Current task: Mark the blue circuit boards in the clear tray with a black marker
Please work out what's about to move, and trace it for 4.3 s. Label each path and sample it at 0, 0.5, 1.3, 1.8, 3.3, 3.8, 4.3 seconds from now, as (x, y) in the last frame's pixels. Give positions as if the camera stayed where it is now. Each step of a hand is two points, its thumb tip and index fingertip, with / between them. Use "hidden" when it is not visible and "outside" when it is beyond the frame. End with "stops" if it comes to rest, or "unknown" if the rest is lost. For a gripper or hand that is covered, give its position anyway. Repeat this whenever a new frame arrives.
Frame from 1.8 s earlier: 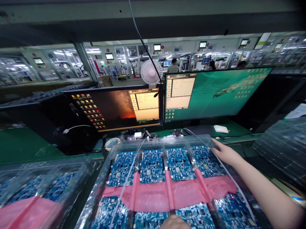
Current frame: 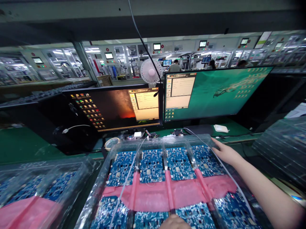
black marker: hidden (205, 226) outside outside outside outside outside
left hand: outside outside/(192, 228) outside outside outside unknown
right hand: (213, 147)/(211, 138) (226, 147)/(226, 133) outside outside outside unknown

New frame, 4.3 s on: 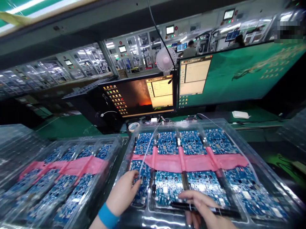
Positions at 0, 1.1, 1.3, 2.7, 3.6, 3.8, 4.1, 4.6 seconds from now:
black marker: (207, 209) (229, 221) (242, 223) (288, 222) hidden hidden hidden hidden
white test cable: (148, 148) (148, 145) (159, 145) (167, 144) (165, 143) stops
left hand: (140, 179)/(141, 174) (147, 175)/(144, 183) (169, 176)/(166, 184) (178, 181)/(175, 186) (212, 208)/(205, 205) (214, 208)/(206, 205) (228, 206)/(219, 180) (225, 218)/(212, 207)
right hand: (194, 199)/(179, 201) (205, 208)/(196, 210) (214, 208)/(204, 209) (255, 206)/(240, 193) unknown

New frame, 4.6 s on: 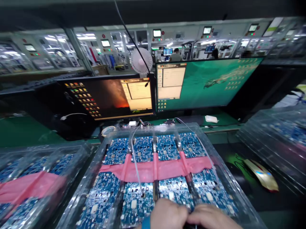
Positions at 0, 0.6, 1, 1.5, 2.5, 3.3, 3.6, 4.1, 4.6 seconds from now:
black marker: hidden (247, 222) (243, 218) (242, 219) (216, 222) (202, 192) (203, 193) (197, 196) (195, 193)
black marker cap: (190, 226) (189, 211) (189, 211) (185, 203) (190, 219) hidden hidden hidden hidden
white test cable: (200, 141) (200, 141) (200, 141) (200, 141) (200, 141) (200, 143) (201, 142) (199, 119) (197, 119)
left hand: outside/(179, 222) (189, 216)/(190, 214) (189, 216)/(190, 215) (187, 207)/(188, 203) (189, 222)/(191, 203) (203, 195)/(201, 194) (202, 196)/(200, 194) (198, 198)/(198, 194) (197, 196)/(196, 192)
right hand: outside (226, 203)/(223, 207) (225, 202)/(226, 210) (224, 202)/(217, 210) (212, 223)/(200, 193) (219, 183)/(219, 188) (218, 181)/(220, 187) (198, 139)/(200, 142) (198, 141)/(200, 144)

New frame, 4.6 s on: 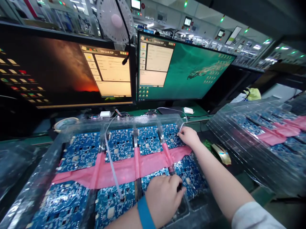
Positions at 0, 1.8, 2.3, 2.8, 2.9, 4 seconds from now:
black marker: (180, 186) (174, 185) (169, 211) outside outside outside
right hand: (179, 133)/(181, 135) (213, 147)/(211, 145) (193, 207)/(184, 182) unknown

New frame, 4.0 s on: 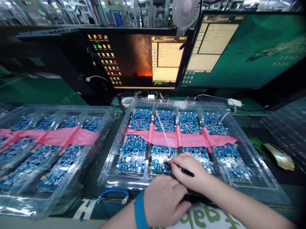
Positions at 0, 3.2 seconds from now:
black marker: (182, 169) (244, 161)
white test cable: (162, 127) (161, 98)
left hand: (189, 206)/(186, 198) (168, 115)/(167, 117)
right hand: (174, 164)/(168, 167) (244, 153)/(223, 151)

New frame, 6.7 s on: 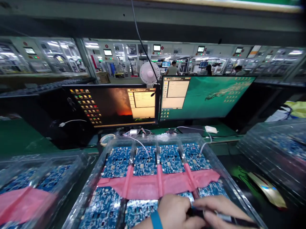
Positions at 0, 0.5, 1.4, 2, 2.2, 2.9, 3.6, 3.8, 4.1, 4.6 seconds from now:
black marker: (225, 218) (215, 162) (179, 165) (155, 167) (164, 167) (205, 170) (196, 181) (201, 184) (194, 180) (191, 182)
black marker cap: (194, 212) (188, 202) hidden hidden hidden (177, 178) (180, 186) (180, 190) hidden hidden
left hand: (200, 223)/(191, 215) (193, 204)/(187, 207) (194, 221)/(190, 219) outside/(188, 224) (192, 226)/(186, 224) (179, 179)/(181, 176) (183, 187)/(187, 190) (183, 189)/(185, 193) (183, 188)/(187, 187) (184, 198)/(187, 187)
right hand: (208, 210)/(197, 206) (203, 159)/(202, 160) (169, 162)/(167, 163) (149, 167)/(146, 169) (156, 165)/(154, 169) (202, 164)/(200, 170) (186, 173)/(176, 176) (188, 174)/(177, 178) (178, 178)/(173, 184) (177, 182)/(173, 189)

